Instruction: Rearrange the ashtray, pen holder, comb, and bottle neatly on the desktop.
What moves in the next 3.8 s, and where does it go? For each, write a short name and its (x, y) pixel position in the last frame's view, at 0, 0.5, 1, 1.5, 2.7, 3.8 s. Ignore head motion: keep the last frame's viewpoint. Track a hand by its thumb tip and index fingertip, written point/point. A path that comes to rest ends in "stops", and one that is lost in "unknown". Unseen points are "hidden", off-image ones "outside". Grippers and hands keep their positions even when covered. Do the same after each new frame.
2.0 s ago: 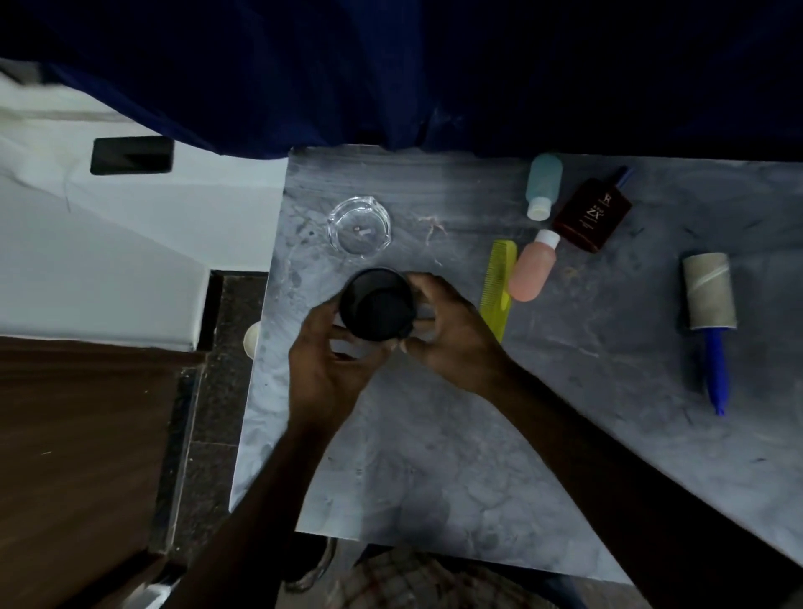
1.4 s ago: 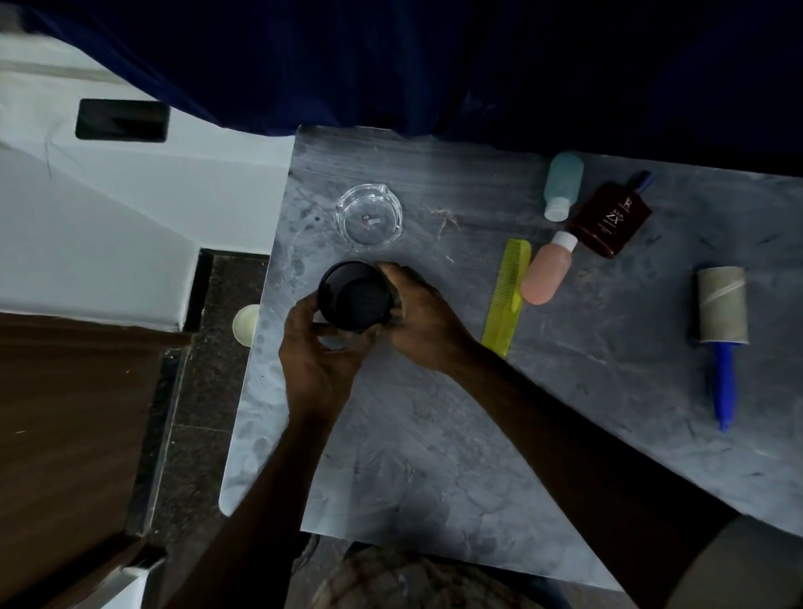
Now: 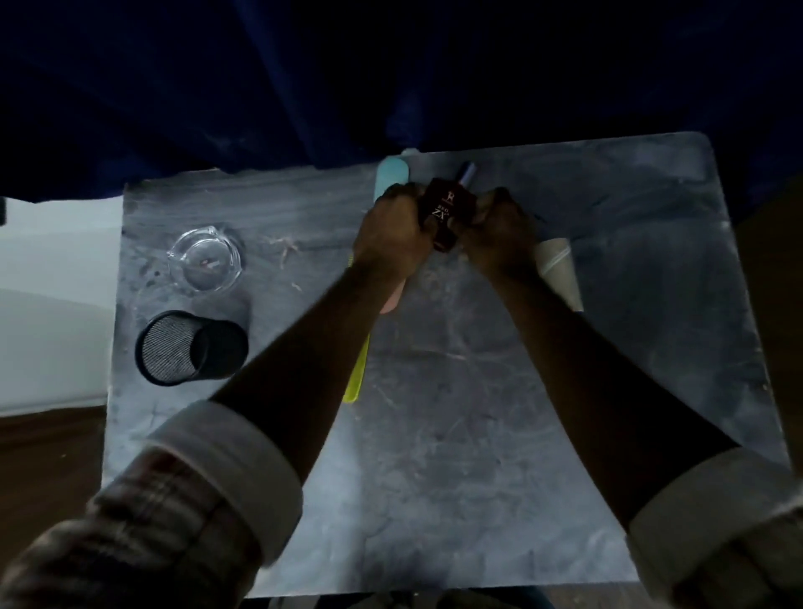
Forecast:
dark red perfume bottle: (447, 211) (449, 200) (264, 238) (251, 240) (261, 240) (261, 240)
pink squeeze bottle: (393, 299) (393, 299) (393, 299) (393, 299) (393, 299) (420, 262)
yellow comb: (359, 358) (359, 358) (359, 358) (359, 358) (359, 358) (392, 337)
left hand: (431, 218)/(425, 203) (438, 210)/(422, 187) (256, 255)/(226, 238) (249, 257)/(219, 241) (306, 311)/(286, 279) (403, 343)/(376, 318)
right hand: (448, 219)/(473, 210) (438, 219)/(451, 205) (268, 254)/(275, 225) (268, 255)/(269, 224) (356, 244)/(344, 219) (407, 276)/(436, 256)

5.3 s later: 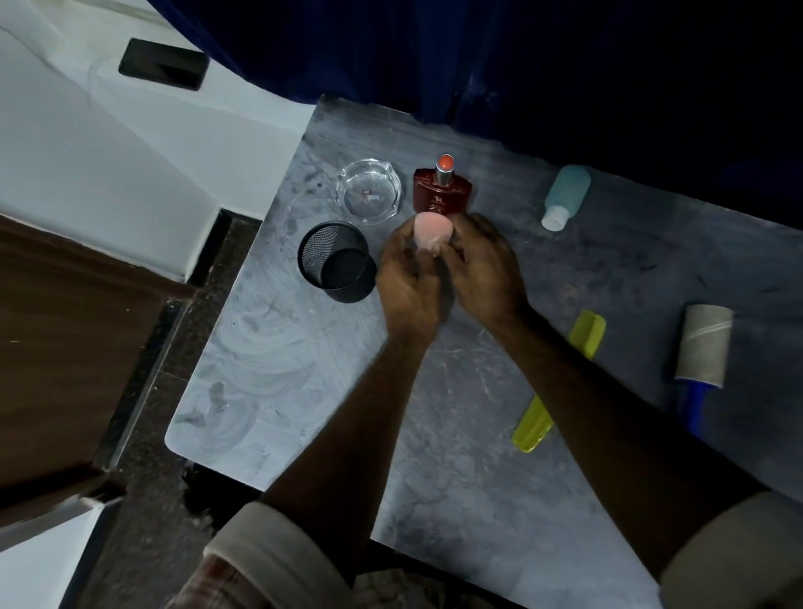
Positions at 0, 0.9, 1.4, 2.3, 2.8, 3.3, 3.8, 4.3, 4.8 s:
teal squeeze bottle: (566, 196) (566, 196) (566, 196) (608, 224) (427, 294) (411, 281) stops
left hand: (424, 246)/(416, 227) (432, 246)/(417, 226) (447, 304)/(415, 265) (615, 252)/(585, 230) (436, 315)/(413, 282) (415, 308)/(396, 274) (418, 302)/(397, 270) (409, 323)/(379, 281) (543, 415)/(527, 371)
right hand: (440, 243)/(442, 223) (440, 248)/(439, 222) (470, 261)/(475, 225) (608, 240)/(619, 238) (438, 308)/(442, 279) (419, 295)/(423, 266) (418, 299)/(421, 268) (422, 309)/(434, 272) (565, 384)/(573, 359)

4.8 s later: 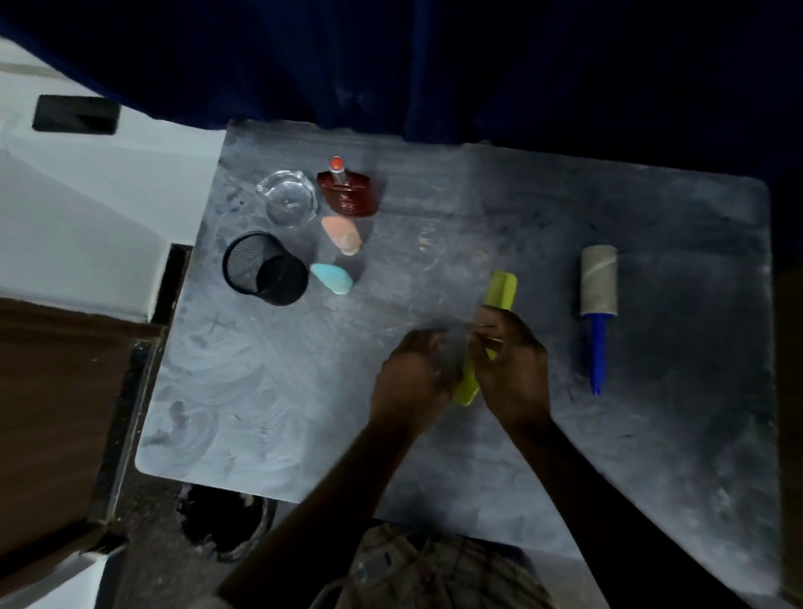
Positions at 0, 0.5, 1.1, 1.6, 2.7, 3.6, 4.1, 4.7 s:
yellow comb: (486, 339) (499, 328) (404, 260) (390, 266) (384, 264) stops
lint roller with blue handle: (598, 308) (598, 308) (598, 308) (598, 308) (598, 308) (594, 304) (448, 261) (422, 258)
left hand: (463, 366)/(449, 332) (496, 354)/(479, 341) (393, 304)/(385, 301) (388, 322)/(372, 301) (385, 321)/(363, 299) (575, 368)/(572, 343) (434, 327)/(437, 299) (405, 325)/(409, 295)
right hand: (477, 336)/(480, 312) (503, 337)/(502, 329) (414, 253)/(423, 229) (397, 249)/(406, 223) (399, 243)/(406, 218) (588, 334)/(603, 339) (437, 289)/(444, 296) (412, 285)/(423, 288)

